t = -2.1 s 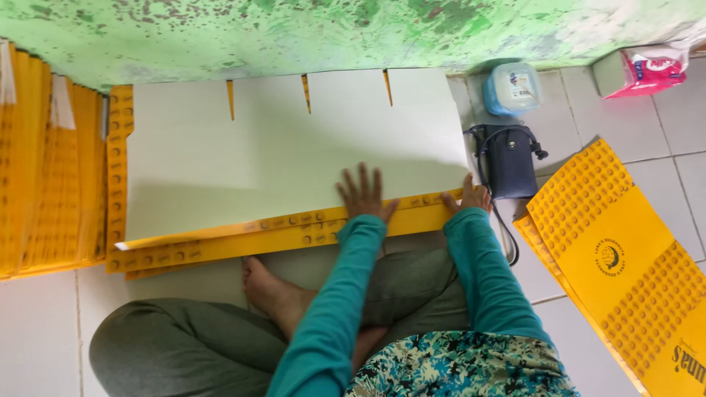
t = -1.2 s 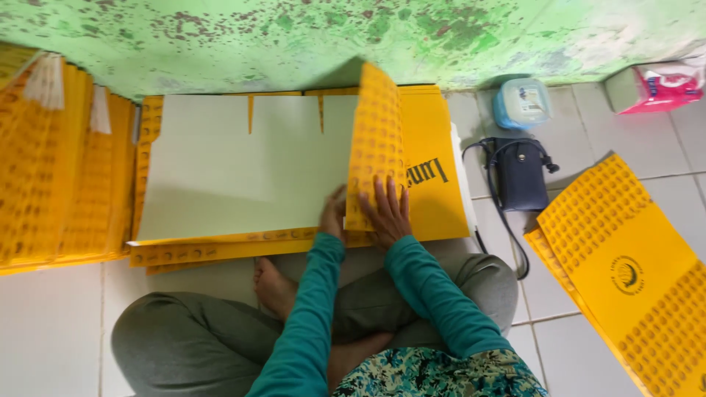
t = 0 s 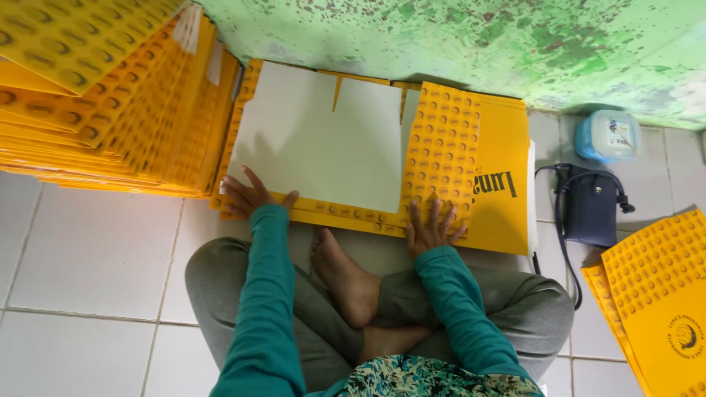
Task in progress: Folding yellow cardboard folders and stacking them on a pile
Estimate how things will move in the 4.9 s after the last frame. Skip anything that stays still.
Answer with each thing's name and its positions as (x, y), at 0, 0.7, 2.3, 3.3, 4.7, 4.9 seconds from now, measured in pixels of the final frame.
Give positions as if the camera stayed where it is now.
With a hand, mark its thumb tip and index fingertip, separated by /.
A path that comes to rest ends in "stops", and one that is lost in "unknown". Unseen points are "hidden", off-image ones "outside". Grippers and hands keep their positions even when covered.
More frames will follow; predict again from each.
yellow cardboard folder: (347, 149) (357, 150) (418, 158) (395, 151) (398, 160) (398, 161)
left hand: (298, 191)/(240, 168) (285, 181)/(232, 176) (365, 216)/(356, 184) (387, 226)/(386, 192) (363, 183)/(349, 156) (351, 201)/(317, 181)
right hand: (406, 226)/(409, 201) (325, 227)/(317, 206) (541, 234)/(569, 227) (395, 226)/(384, 209) (404, 208)/(423, 184) (409, 206)/(434, 182)

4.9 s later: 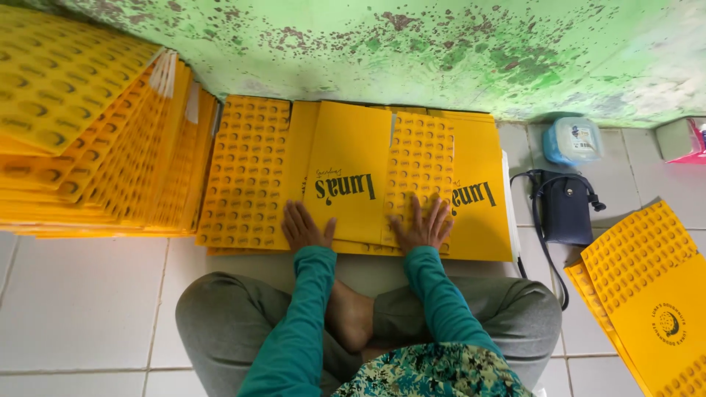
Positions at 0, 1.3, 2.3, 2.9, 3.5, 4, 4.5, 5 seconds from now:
yellow cardboard folder: (377, 176) outside outside outside outside outside stops
yellow cardboard folder: (281, 176) (281, 176) (281, 176) (281, 176) (281, 176) (360, 185) (370, 198) (385, 168)
left hand: (335, 219)/(300, 202) outside outside outside outside (226, 258)/(176, 245) (366, 262)/(327, 246) (422, 259)/(362, 225)
right hand: (393, 219)/(414, 194) (48, 64)/outside (53, 174)/(114, 140) (306, 222)/(305, 205) (304, 246)/(298, 222) (307, 237)/(308, 228) (310, 219)/(325, 224) (383, 175)/(374, 176)

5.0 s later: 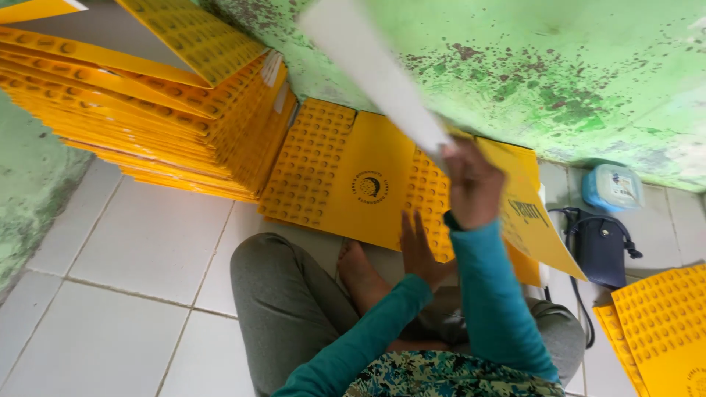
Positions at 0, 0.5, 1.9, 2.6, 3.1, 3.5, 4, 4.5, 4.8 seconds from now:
yellow cardboard folder: (452, 149) (530, 121) (411, 174) (412, 178) (411, 177) (410, 166) stops
left hand: (463, 251)/(414, 211) (438, 203)/(450, 175) (358, 229)/(359, 205) (356, 231)/(359, 214) (346, 216)/(338, 217) (344, 204)/(333, 183) (346, 203)/(337, 173) (347, 202)/(339, 172) (339, 196)/(327, 169)
right hand: (453, 149)/(447, 148) (684, 232)/(679, 218) (415, 234)/(423, 221) (390, 241)/(391, 222) (390, 223)/(394, 228) (388, 213)/(395, 218) (347, 230)/(351, 211) (454, 239)/(458, 216) (503, 232)/(512, 214)

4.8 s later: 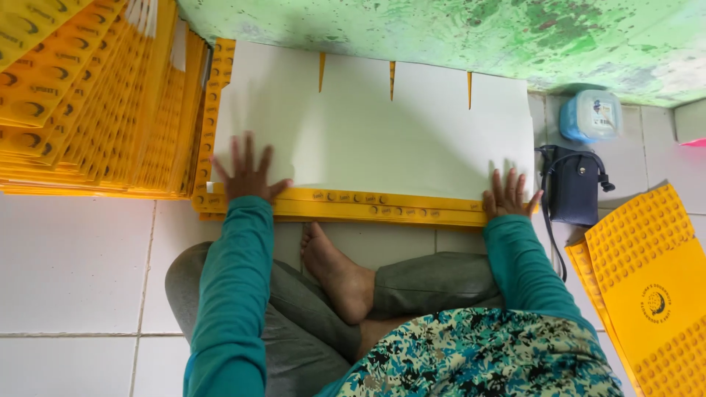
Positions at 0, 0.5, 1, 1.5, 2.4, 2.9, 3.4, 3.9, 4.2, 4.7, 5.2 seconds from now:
yellow cardboard folder: (373, 127) (372, 130) (369, 134) (369, 136) (373, 146) (357, 146) (344, 143) (336, 142) (333, 142) (333, 143) (339, 148)
left hand: (290, 182)/(269, 149) (323, 186)/(285, 162) (411, 207)/(399, 178) (363, 195)/(356, 169) (465, 208)/(457, 175) (426, 199)/(432, 178) (412, 203)/(409, 180) (413, 205)/(412, 180) (413, 203)/(412, 177) (416, 209)/(410, 181) (333, 204)/(321, 176)
right hand: (482, 195)/(492, 172) (476, 200)/(499, 171) (458, 199)/(466, 176) (464, 199)/(472, 176) (503, 205)/(561, 184) (459, 203)/(464, 182) (417, 219)/(412, 188) (434, 147)/(454, 125) (440, 165)/(456, 142) (423, 224)/(447, 200) (375, 240)/(383, 210)

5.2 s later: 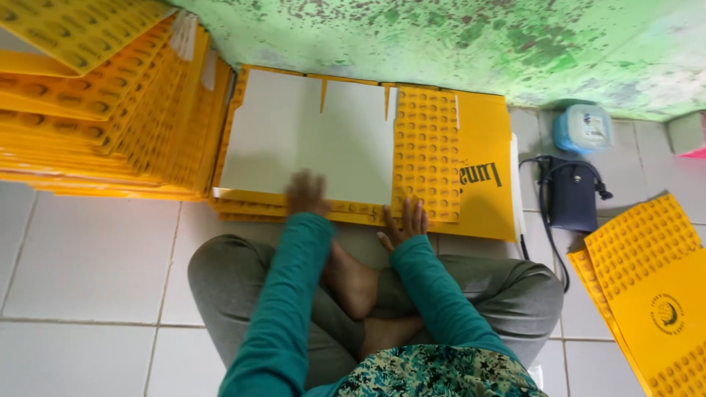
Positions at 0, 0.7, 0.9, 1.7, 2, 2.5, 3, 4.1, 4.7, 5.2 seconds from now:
yellow cardboard folder: (342, 149) (338, 144) (340, 144) (383, 136) (384, 141) (380, 147) (377, 147) (379, 143) (378, 147) (381, 148)
left hand: (336, 203)/(325, 176) (282, 188)/(230, 160) (262, 174)/(203, 163) (354, 202)/(360, 174) (363, 208)/(358, 181) (344, 202)/(343, 179) (344, 139)/(324, 121) (374, 212)/(361, 175) (375, 213)/(372, 183) (377, 214)/(387, 197)
right hand: (376, 235)/(383, 206) (318, 220)/(312, 199) (318, 221)/(312, 200) (332, 229)/(322, 206) (349, 236)/(337, 218) (351, 233)/(349, 209) (354, 231)/(352, 204) (400, 223)/(385, 212) (399, 219)/(387, 209) (410, 200)/(406, 183)

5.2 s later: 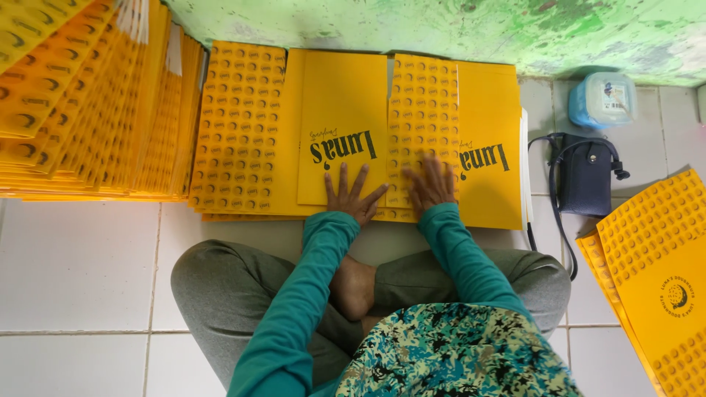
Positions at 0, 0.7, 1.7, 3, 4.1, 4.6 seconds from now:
yellow cardboard folder: (379, 130) (378, 184) outside outside stops
yellow cardboard folder: (265, 132) (265, 132) (265, 132) (265, 132) (426, 55) (423, 123)
left hand: (376, 203)/(387, 184) (316, 199)/(307, 188) outside (238, 166)/(220, 139) (395, 274)/(361, 239) (354, 230)/(357, 202)
right hand: (412, 187)/(407, 168) (453, 204)/(462, 179) outside/(39, 79) (326, 218)/(324, 194) (494, 189)/(494, 155) (478, 207)/(476, 201)

